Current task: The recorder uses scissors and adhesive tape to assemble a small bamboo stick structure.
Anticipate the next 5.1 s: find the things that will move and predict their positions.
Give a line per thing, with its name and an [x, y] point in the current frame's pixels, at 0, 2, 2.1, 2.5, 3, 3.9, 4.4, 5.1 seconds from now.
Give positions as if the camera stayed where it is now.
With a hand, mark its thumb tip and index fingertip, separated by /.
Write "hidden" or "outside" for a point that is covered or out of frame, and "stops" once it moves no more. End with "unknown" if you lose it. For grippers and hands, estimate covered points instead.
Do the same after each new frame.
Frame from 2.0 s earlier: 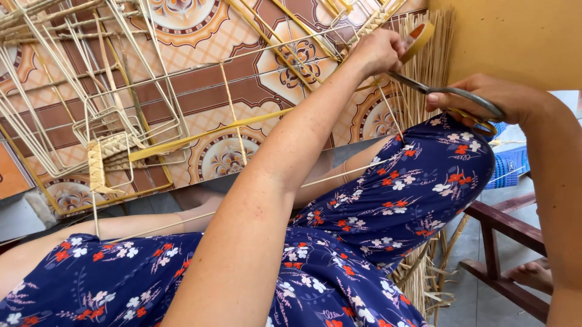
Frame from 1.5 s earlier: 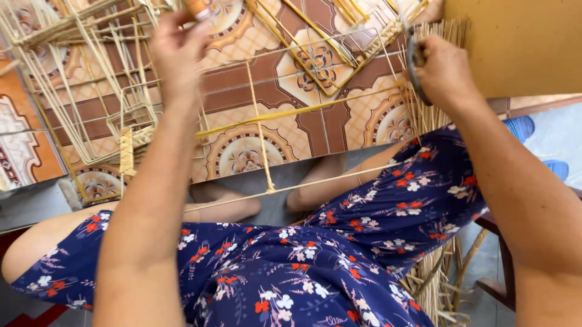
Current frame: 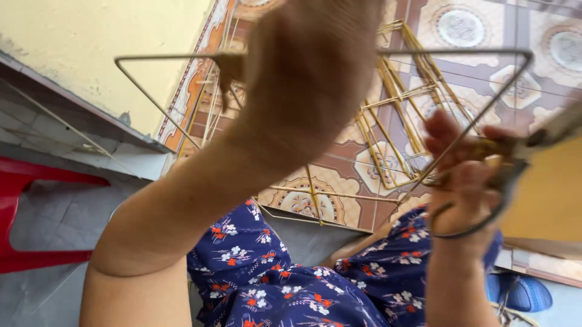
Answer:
roll of tan adhesive tape: hidden outside outside outside [560, 174] [508, 125] [294, 125] [284, 156]
large metal scissors: [517, 156] hidden hidden outside outside [519, 125] [355, 106] [323, 137]
rectangular stick frame: [314, 136] [342, 159] [339, 158] [339, 162] [345, 171] [339, 170] [341, 186] [339, 200]
left hand: outside [450, 129]/[452, 122] [440, 127]/[439, 119] [437, 130]/[434, 120] [460, 135]/[455, 133] [520, 69]/[487, 96] [215, 117]/[219, 131] [249, 159]/[252, 159]

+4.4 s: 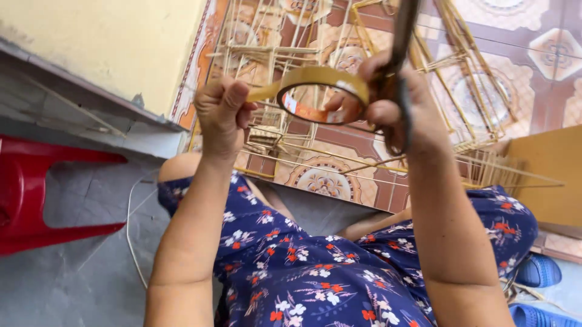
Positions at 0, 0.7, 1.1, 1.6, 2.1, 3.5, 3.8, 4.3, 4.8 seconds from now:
roll of tan adhesive tape: [323, 95] [306, 131] [395, 151] [466, 173] [467, 175] outside outside outside outside
large metal scissors: [395, 73] [349, 111] [441, 124] [496, 158] [505, 161] hidden outside outside outside
rectangular stick frame: [364, 163] [353, 175] [361, 175] [384, 180] [383, 177] [403, 173] [402, 172] [400, 174] [405, 173]
left hand: [237, 87]/[241, 103] [269, 134]/[272, 134] [266, 146]/[269, 144] [273, 141]/[270, 143] [326, 150]/[328, 147] [399, 165]/[398, 164] [398, 165]/[397, 161] [393, 169]/[394, 165] [399, 173]/[413, 160]
right hand: [373, 115]/[365, 79] [331, 131]/[331, 117] [417, 147]/[425, 132] [468, 175]/[485, 167] [470, 180]/[484, 165] unknown

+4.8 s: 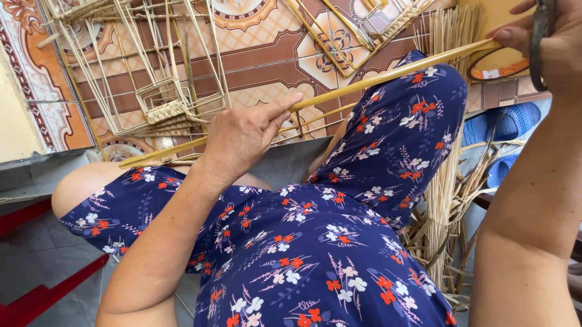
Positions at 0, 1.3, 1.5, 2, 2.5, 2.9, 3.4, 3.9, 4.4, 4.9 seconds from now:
roll of tan adhesive tape: [502, 60] outside [393, 47] [113, 194] [35, 109] [122, 57] [145, 129] hidden outside [567, 10]
large metal scissors: [540, 32] outside hidden outside hidden hidden hidden outside outside outside
rectangular stick frame: [298, 114] [291, 90] [238, 110] [112, 236] [138, 218] [101, 236] [107, 253] [214, 183] [254, 140] [218, 177]
left hand: [292, 117]/[300, 94] [218, 111]/[238, 124] [165, 134]/[191, 140] outside outside/[22, 200] outside outside outside/[62, 245] [24, 246]/[62, 220] outside/[52, 230]
right hand: [504, 34]/[522, 20] outside [336, 23]/outside [29, 160]/outside [60, 123]/outside outside outside unknown

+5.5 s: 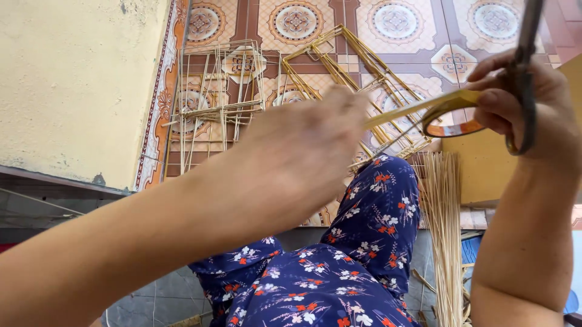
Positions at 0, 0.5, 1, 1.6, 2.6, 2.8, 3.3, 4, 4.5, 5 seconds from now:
roll of tan adhesive tape: [459, 114] [437, 104] [396, 88] [229, 164] [245, 189] [306, 173] [354, 170] [347, 182] [346, 183] [354, 185]
large metal scissors: [522, 73] [493, 76] [438, 129] [274, 134] [271, 159] [328, 141] [370, 158] [348, 161] stops
rectangular stick frame: [368, 159] [310, 172] [285, 179] [281, 183] [292, 188] [293, 190] [306, 182] [308, 180] [305, 179] [319, 178]
left hand: [345, 151]/[348, 123] [433, 77]/[412, 80] [248, 84]/[265, 110] [159, 174]/[174, 182] [200, 206]/[202, 200] [202, 209]/[203, 203] [197, 210]/[198, 205] [197, 206]/[195, 200] [199, 206]/[205, 201] [319, 190]/[317, 180]
right hand: [481, 95]/[481, 75] [470, 95]/[464, 79] [446, 103]/[422, 76] [263, 169]/[260, 143] [261, 177]/[261, 162] [315, 171]/[314, 153] [358, 180]/[364, 154] [348, 181]/[365, 165] [347, 179]/[366, 163] [348, 180]/[369, 167]

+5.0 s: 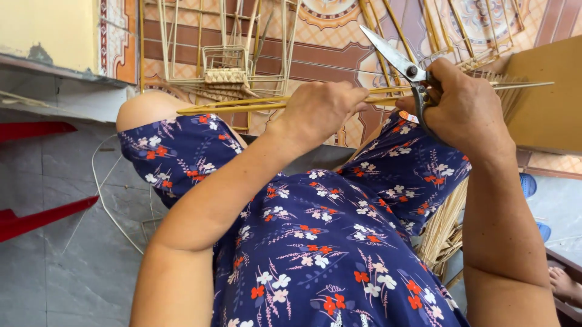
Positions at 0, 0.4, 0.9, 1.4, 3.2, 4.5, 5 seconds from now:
roll of tan adhesive tape: [409, 113] outside outside [553, 107] hidden hidden hidden
large metal scissors: [415, 74] outside outside outside hidden hidden hidden
rectangular stick frame: [364, 96] [369, 95] [379, 91] [386, 91] hidden [408, 172] [440, 162]
left hand: [360, 112]/[359, 98] [360, 113]/[370, 92] [366, 104]/[365, 94] [380, 100]/[384, 86] unknown
right hand: [401, 103]/[437, 90] [570, 103]/outside [564, 79]/outside [556, 78]/[580, 64] unknown

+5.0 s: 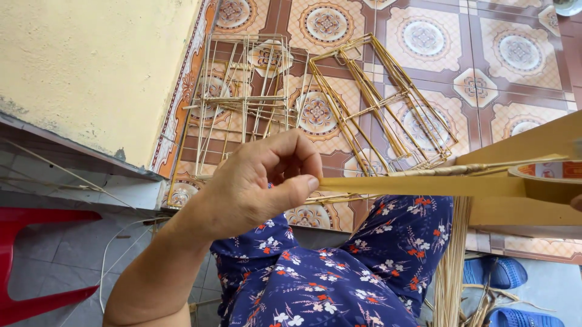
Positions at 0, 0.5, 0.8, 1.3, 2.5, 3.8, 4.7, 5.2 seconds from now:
roll of tan adhesive tape: [550, 182] [511, 165] [514, 167] [557, 159] [519, 91] outside [355, 4] [301, 45]
large metal scissors: hidden hidden [564, 64] hidden hidden [462, 223] [425, 191] [538, 88]
rectangular stick frame: [400, 180] [392, 184] [397, 183] [401, 184] [412, 183] [412, 183] [424, 159] [392, 120]
left hand: [314, 186]/[315, 181] [325, 189]/[366, 169] [371, 198]/[379, 171] [372, 185]/[364, 174] [465, 139]/[469, 131] [469, 185]/[505, 161] [404, 100]/[387, 76] [298, 41]/[304, 39]

